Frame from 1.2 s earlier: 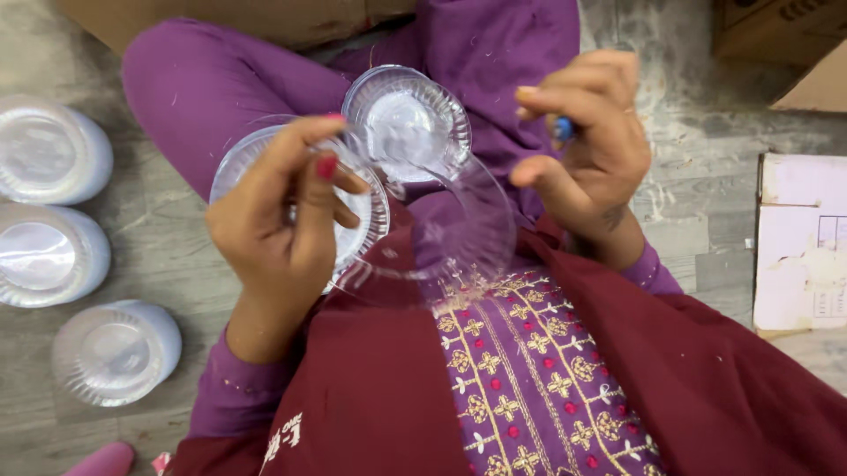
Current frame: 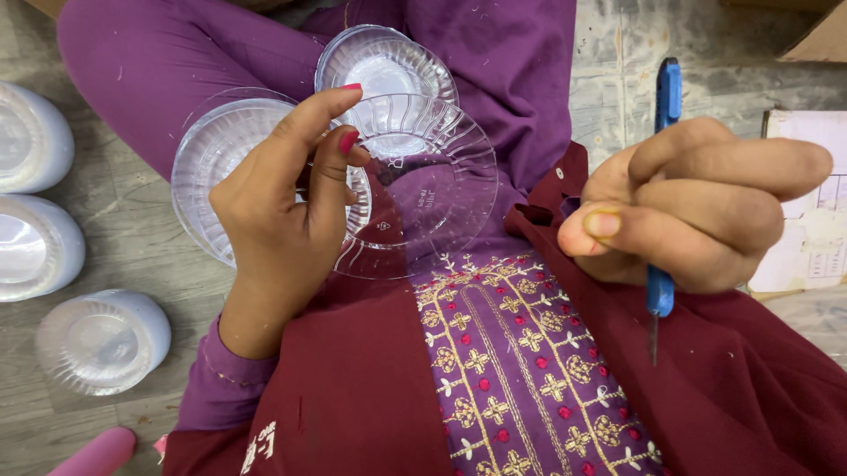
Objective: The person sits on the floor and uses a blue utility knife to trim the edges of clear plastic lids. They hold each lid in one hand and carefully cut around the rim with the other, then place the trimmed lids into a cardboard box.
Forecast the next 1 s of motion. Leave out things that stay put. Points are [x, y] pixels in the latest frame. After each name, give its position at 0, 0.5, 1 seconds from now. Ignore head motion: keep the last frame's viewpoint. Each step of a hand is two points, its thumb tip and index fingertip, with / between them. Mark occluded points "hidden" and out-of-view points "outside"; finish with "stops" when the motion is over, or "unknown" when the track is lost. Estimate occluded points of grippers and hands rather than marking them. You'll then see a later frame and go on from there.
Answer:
blue utility knife: [663, 205] [667, 208] [694, 217]
right hand: [559, 207]/[586, 195] [570, 205]/[596, 203] [606, 227]/[636, 214]

